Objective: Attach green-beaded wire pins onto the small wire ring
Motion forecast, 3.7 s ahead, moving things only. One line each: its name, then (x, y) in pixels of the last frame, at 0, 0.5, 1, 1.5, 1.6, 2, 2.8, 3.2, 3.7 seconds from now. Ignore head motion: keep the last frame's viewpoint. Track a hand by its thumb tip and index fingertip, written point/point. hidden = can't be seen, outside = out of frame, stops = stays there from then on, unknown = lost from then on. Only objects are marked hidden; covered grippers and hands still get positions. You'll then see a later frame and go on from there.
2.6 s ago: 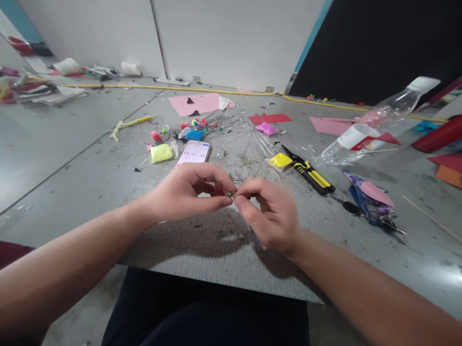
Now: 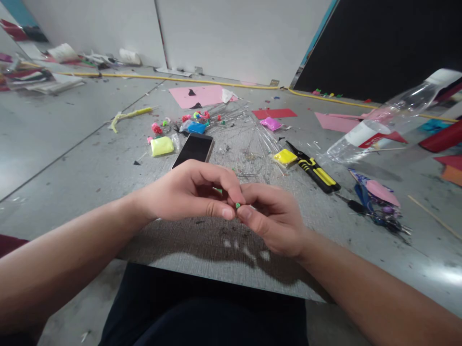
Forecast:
small green clay bead: (238, 206) (232, 203) (227, 201) stops
green clay lump: hidden hidden (219, 190) (220, 186) (224, 182) (220, 181) (214, 179) hidden hidden
left hand: (242, 219)/(240, 212) (220, 204)/(225, 211) (210, 173)/(205, 159) (222, 189)/(222, 188) (225, 185)/(223, 185) (232, 183)/(230, 186) (217, 183)/(223, 182) (230, 187)/(231, 192) (232, 184)/(233, 191)
right hand: (235, 212)/(243, 223) (247, 175)/(251, 193) (239, 174)/(247, 189) (231, 184)/(235, 191) (232, 185)/(233, 190) (233, 184)/(232, 189) (234, 180)/(239, 181) (232, 186)/(229, 188) (236, 187)/(226, 185)

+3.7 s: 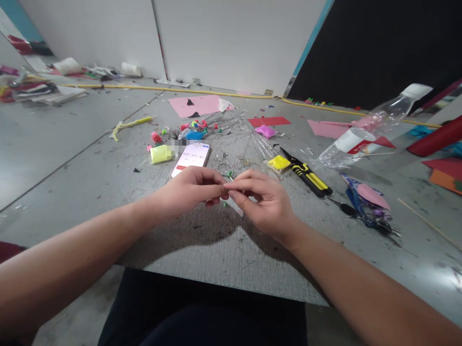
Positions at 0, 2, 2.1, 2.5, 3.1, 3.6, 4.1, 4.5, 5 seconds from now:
small green clay bead: (224, 204) hidden hidden hidden hidden (228, 182) (233, 192) (231, 191) (232, 186)
tiny flat green clay petal: hidden hidden hidden hidden hidden (245, 206) (253, 217) (255, 215) (247, 209)
left hand: (228, 189)/(229, 196) (223, 205)/(229, 206) (222, 206)/(227, 209) (218, 206)/(226, 206) (222, 193)/(224, 194) (230, 185)/(229, 183) (235, 197)/(234, 194) (232, 197)/(231, 193) (228, 188)/(227, 192)
right hand: (231, 193)/(222, 191) (240, 180)/(238, 181) (239, 181)/(235, 181) (240, 179)/(234, 180) (255, 166)/(247, 176) (244, 209)/(226, 207) (251, 219)/(228, 211) (255, 217)/(232, 210) (247, 209)/(230, 187)

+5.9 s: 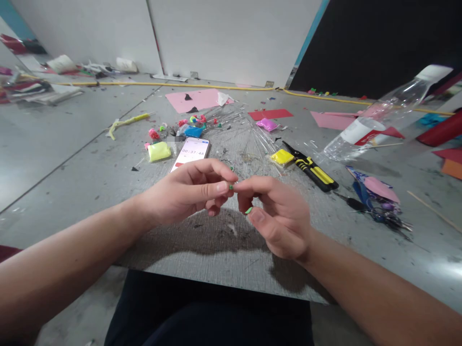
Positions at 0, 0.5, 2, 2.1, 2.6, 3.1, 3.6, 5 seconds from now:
small green clay bead: (231, 186) (231, 191) (235, 202) (234, 201) (234, 199) (233, 203) (232, 211) (227, 216)
left hand: (231, 189)/(232, 182) (233, 196)/(234, 188) (236, 207)/(234, 205) (234, 207)/(236, 202) (237, 205)/(238, 204) (235, 210)/(239, 208) (232, 217)/(242, 217) (210, 186)/(218, 181)
right hand: (246, 215)/(233, 194) (247, 208)/(238, 200) (239, 208)/(240, 217) (237, 206)/(240, 215) (237, 204)/(247, 221) (233, 211)/(246, 224) (234, 217)/(242, 229) (246, 170)/(249, 186)

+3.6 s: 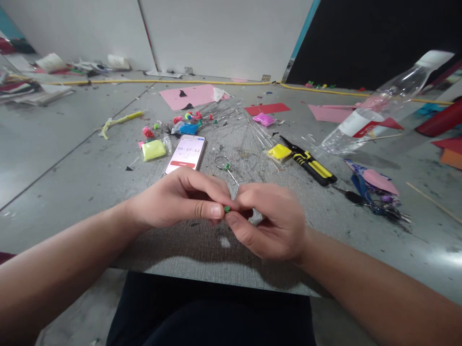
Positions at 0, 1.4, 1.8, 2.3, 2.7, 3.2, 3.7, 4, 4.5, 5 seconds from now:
green clay lump: hidden (211, 178) (208, 177) hidden hidden hidden hidden hidden hidden (218, 188)
left hand: (226, 216)/(237, 216) (206, 184)/(214, 179) (209, 180)/(214, 179) (224, 186)/(221, 187) (220, 187)/(214, 190) (218, 190)/(221, 190) (222, 181)/(221, 180) (223, 186)/(218, 186) (215, 189)/(217, 190) (216, 178)/(217, 179)
right hand: (228, 215)/(237, 227) (242, 167)/(246, 183) (237, 168)/(241, 180) (225, 182)/(223, 185) (226, 182)/(227, 188) (229, 173)/(227, 177) (223, 180)/(219, 182) (232, 174)/(234, 179) (221, 182)/(226, 183) (224, 180)/(221, 178)

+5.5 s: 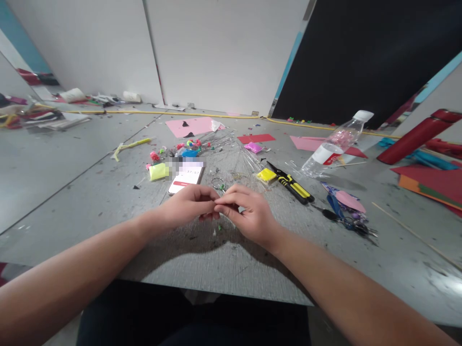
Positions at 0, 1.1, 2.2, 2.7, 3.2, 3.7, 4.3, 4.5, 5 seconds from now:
small green clay bead: (220, 227) (220, 227) (220, 227) hidden hidden hidden (215, 203) (217, 203) (220, 206)
left hand: (221, 207)/(221, 212) (216, 209)/(217, 211) (219, 213)/(216, 216) (217, 231)/(225, 226) (216, 231)/(226, 229) (220, 227)/(225, 231) (213, 203)/(217, 196) (217, 209)/(220, 200) (220, 211)/(224, 202)
right hand: (216, 208)/(214, 208) (222, 205)/(216, 208) (217, 212)/(220, 209) (229, 199)/(230, 202) (226, 198)/(226, 201) (230, 193)/(227, 201) (228, 208)/(220, 214) (226, 211)/(216, 213) (225, 212)/(220, 218)

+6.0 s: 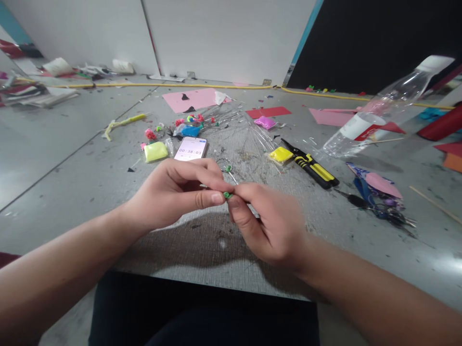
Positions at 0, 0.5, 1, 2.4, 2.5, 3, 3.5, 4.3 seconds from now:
small green clay bead: (227, 195) (229, 199) (228, 206) (227, 217) (227, 219) (225, 219) (224, 218) hidden
left hand: (227, 202)/(235, 192) (231, 208)/(237, 203) (229, 214)/(238, 212) (229, 227)/(241, 224) (227, 230)/(239, 228) (224, 217)/(233, 223) (218, 192)/(224, 193) (224, 190)/(224, 191)
right hand: (231, 202)/(224, 211) (232, 204)/(249, 232) (232, 213)/(257, 244) (229, 226)/(250, 248) (232, 236)/(250, 251) (249, 172)/(258, 199) (244, 171)/(260, 195) (228, 187)/(229, 193)

